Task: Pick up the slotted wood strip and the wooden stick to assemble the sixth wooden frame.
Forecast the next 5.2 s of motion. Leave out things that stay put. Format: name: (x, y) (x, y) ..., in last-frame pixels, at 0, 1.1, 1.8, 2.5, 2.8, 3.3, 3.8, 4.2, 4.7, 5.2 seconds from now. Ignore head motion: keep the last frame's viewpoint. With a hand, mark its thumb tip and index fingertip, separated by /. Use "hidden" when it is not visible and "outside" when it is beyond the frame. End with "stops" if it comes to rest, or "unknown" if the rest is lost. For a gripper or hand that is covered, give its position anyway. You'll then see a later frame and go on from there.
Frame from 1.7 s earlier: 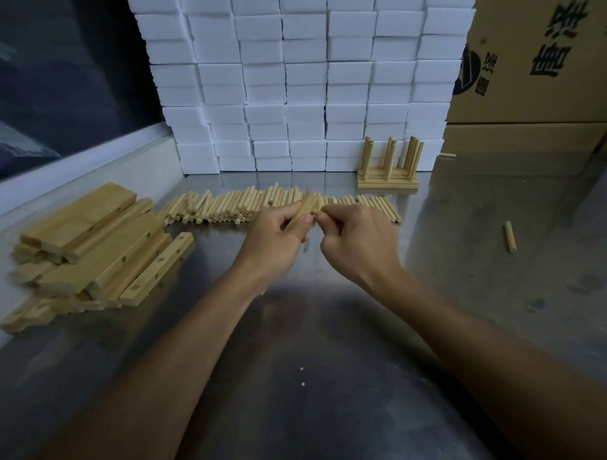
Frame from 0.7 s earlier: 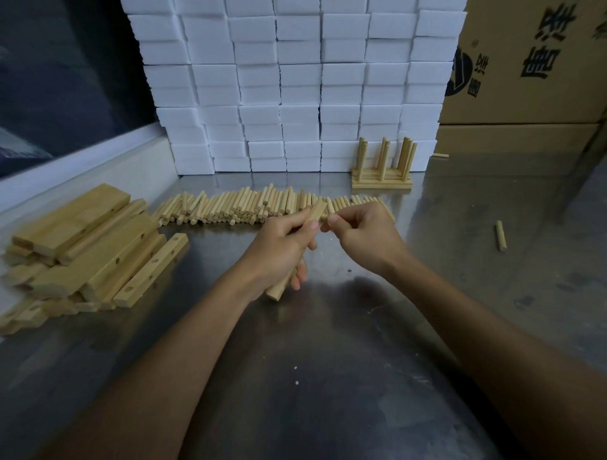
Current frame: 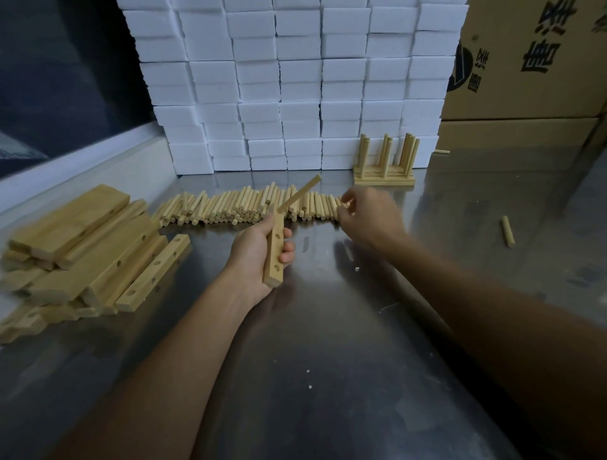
wood strip with three holes: (276, 248) (278, 247) (284, 240) (290, 234) (296, 231) (293, 227) (305, 223) (298, 226) (272, 236) (270, 237)
wooden dowel stick: (300, 193) (297, 189) (321, 195) (330, 197) (336, 196) (330, 188) (350, 199) (343, 199) (300, 194) (286, 189)
wooden dowel stick: hidden (337, 213) (315, 235) (306, 230) (308, 231) (303, 227) (319, 231) (311, 230) (307, 224) (296, 212)
left hand: (274, 215)/(287, 223) (283, 220)/(288, 224) (280, 207)/(295, 214) (287, 199)/(303, 212) (293, 197)/(308, 211) (287, 192)/(300, 217) (302, 195)/(313, 194) (298, 195)/(313, 211) (265, 209)/(277, 213) (263, 213)/(275, 217)
right hand: (339, 204)/(342, 197) (343, 211)/(337, 214) (304, 235)/(306, 231) (306, 226)/(315, 240) (309, 227)/(310, 248) (306, 220)/(323, 239) (323, 234)/(323, 244) (311, 222)/(311, 248) (339, 205)/(341, 226) (336, 205)/(341, 198)

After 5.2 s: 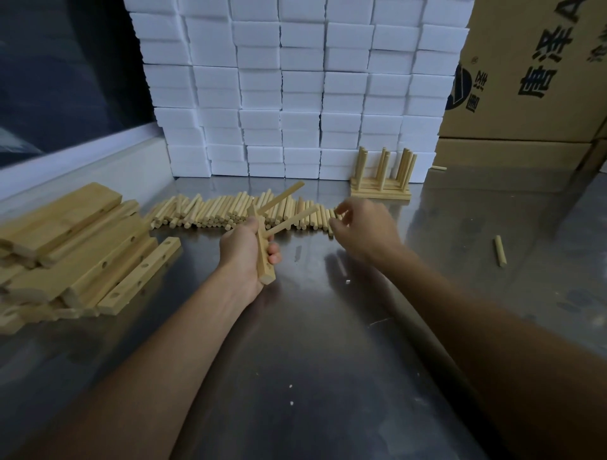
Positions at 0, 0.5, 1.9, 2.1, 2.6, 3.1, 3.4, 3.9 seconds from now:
wood strip with three holes: (262, 245) (264, 244) (271, 233) (274, 234) (277, 237) (280, 238) (287, 236) (286, 239)
wooden dowel stick: (281, 197) (282, 197) (296, 187) (302, 188) (308, 195) (312, 197) (320, 194) (322, 201)
wooden dowel stick: (290, 221) (292, 222) (301, 212) (306, 213) (312, 222) (314, 225) (317, 225) (319, 226)
wooden dowel stick: hidden hidden (296, 249) (300, 256) (297, 258) (291, 261) (296, 261) hidden
left hand: (256, 220)/(268, 225) (256, 219)/(270, 223) (270, 217)/(284, 222) (273, 217)/(285, 223) (275, 220)/(289, 221) (278, 222)/(290, 224) (285, 220)/(296, 222) (288, 225)/(293, 227)
right hand: (331, 216)/(336, 208) (323, 227)/(331, 219) (295, 253)/(290, 250) (292, 257)/(281, 247) (292, 255)/(285, 257) (293, 259)/(289, 265) (307, 256)/(315, 270) (296, 261)/(296, 263)

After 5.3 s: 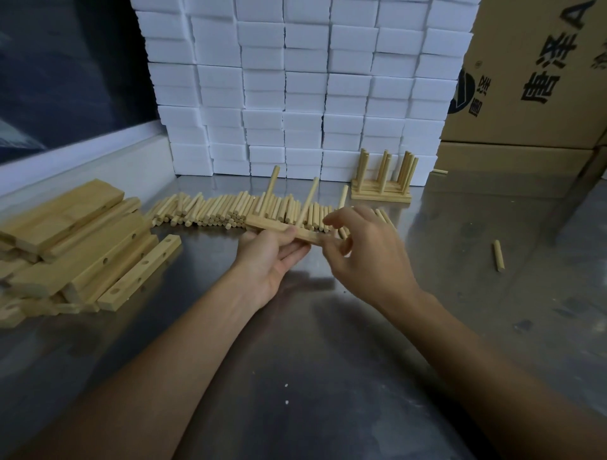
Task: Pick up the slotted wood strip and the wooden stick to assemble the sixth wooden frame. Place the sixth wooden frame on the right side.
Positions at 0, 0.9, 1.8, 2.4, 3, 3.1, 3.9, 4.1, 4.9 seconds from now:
wood strip with three holes: (289, 230) (368, 196) (382, 200) (387, 206) (382, 200) stops
wooden dowel stick: (269, 191) (356, 162) (364, 174) (371, 182) (363, 174) stops
wooden dowel stick: (308, 201) (392, 167) (397, 178) (400, 183) (390, 177) stops
wooden dowel stick: (342, 205) (421, 173) (425, 179) (427, 183) (414, 180) stops
wooden dowel stick: hidden (296, 232) (295, 233) (296, 233) (296, 233) (296, 234) (279, 227) stops
wood strip with three holes: (140, 271) (140, 271) (140, 271) (140, 271) (140, 271) (140, 271) (140, 271) (140, 271) (124, 279)
left hand: (295, 234)/(293, 223) (290, 231)/(283, 227) (282, 233)/(283, 235) (284, 234)/(289, 230) (285, 233)/(285, 235) (285, 234)/(285, 236) (324, 269)/(301, 243) (324, 270)/(299, 245) (229, 251)/(194, 238)
right hand: (324, 234)/(323, 221) (375, 202)/(368, 198) (398, 202)/(390, 202) (395, 206)/(396, 209) (398, 209)/(385, 197) (402, 202)/(393, 190) (321, 217)/(320, 218) (317, 220)/(317, 221) (314, 225)/(316, 231)

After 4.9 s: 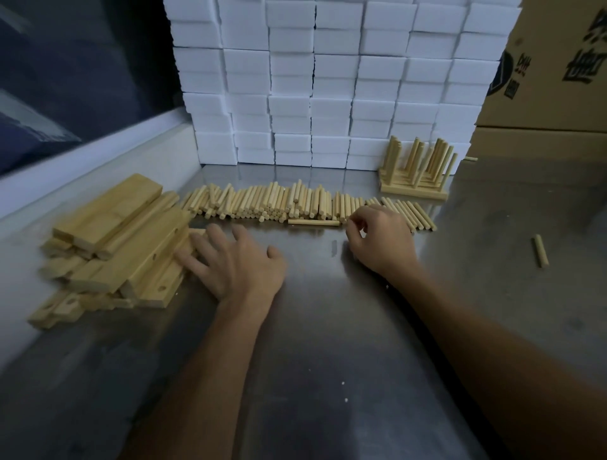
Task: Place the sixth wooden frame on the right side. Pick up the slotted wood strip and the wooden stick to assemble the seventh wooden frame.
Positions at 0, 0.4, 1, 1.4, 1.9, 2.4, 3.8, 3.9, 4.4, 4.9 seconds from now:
wooden dowel stick: (314, 222) (314, 222) (314, 222) (322, 224) (319, 232) (328, 238) (356, 219) (350, 222) (349, 217) (353, 222)
wood strip with three holes: (174, 275) (198, 267) (297, 223) (299, 233) (295, 231) (301, 232) (320, 244) (315, 245) (317, 244) (322, 243)
left hand: (268, 247)/(233, 233) (264, 242)/(244, 222) (303, 201)/(295, 191) (310, 205)/(297, 202) (297, 215)/(297, 206) (306, 212)/(300, 205) (334, 226)/(333, 213) (332, 229)/(329, 213) (327, 234)/(330, 210) (331, 238)/(344, 219)
right hand: (352, 221)/(353, 226) (352, 225)/(353, 227) (346, 224)/(341, 208) (321, 229)/(328, 206) (325, 234)/(320, 224) (332, 240)/(325, 229) (351, 216)/(351, 212) (347, 222)/(346, 216) (349, 213)/(352, 216) (353, 214)/(347, 229)

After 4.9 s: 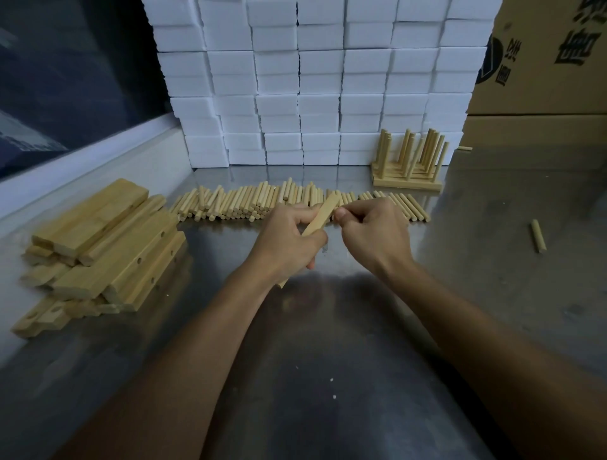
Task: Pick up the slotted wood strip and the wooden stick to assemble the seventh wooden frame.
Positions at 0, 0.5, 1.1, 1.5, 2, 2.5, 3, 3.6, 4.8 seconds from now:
wooden dowel stick: (339, 214) (338, 214) (348, 217) (322, 193) (305, 186) (304, 185) (304, 184) (307, 176) (350, 189)
wood strip with three holes: (306, 237) (309, 237) (315, 241) (286, 235) (278, 237) (280, 235) (279, 234) (282, 229) (304, 230)
wooden dowel stick: hidden hidden hidden hidden hidden (384, 220) (406, 213) (369, 209) (324, 227)
left hand: (318, 232)/(331, 212) (328, 226)/(331, 201) (334, 224)/(341, 198) (294, 210)/(299, 206) (283, 210)/(291, 214) (286, 208)/(295, 214) (287, 208)/(294, 213) (282, 198)/(297, 208) (306, 193)/(318, 218)
right hand: (340, 207)/(334, 222) (342, 207)/(341, 220) (347, 205)/(346, 229) (357, 221)/(357, 243) (372, 214)/(381, 202) (376, 219)/(380, 228) (432, 180)/(428, 185) (363, 207)/(360, 203) (327, 226)/(328, 230)

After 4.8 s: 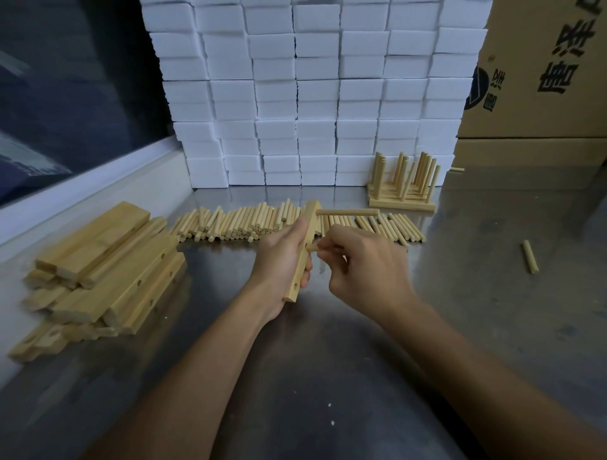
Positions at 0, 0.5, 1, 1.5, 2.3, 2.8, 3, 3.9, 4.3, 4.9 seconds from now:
wooden dowel stick: (347, 212) (351, 218) (355, 217) (355, 218) (314, 205) (281, 199) (283, 198) (285, 187) (282, 183) (307, 178)
wood strip with three holes: (303, 251) (305, 249) (308, 247) (310, 238) (288, 248) (279, 241) (281, 240) (272, 239) (274, 235) (288, 235)
wooden dowel stick: (322, 248) (320, 249) (322, 247) (327, 248) (322, 228) (299, 211) (301, 211) (289, 208) (287, 199) (305, 201)
wooden dowel stick: hidden hidden hidden hidden hidden hidden hidden (390, 239) (377, 233) (346, 238)
left hand: (304, 216)/(316, 240) (308, 217)/(314, 249) (311, 215)/(320, 245) (320, 208)/(331, 225) (281, 225)/(299, 243) (276, 225)/(290, 236) (277, 224)/(291, 233) (272, 233)/(284, 234) (269, 223)/(281, 235) (285, 221)/(297, 244)
right hand: (325, 248)/(326, 251) (330, 259)/(325, 258) (330, 252)/(329, 254) (337, 257)/(333, 256) (367, 219)/(362, 232) (376, 242)/(376, 243) (379, 245)/(378, 242) (384, 237)/(381, 227) (371, 229)/(368, 224) (333, 231)/(334, 233)

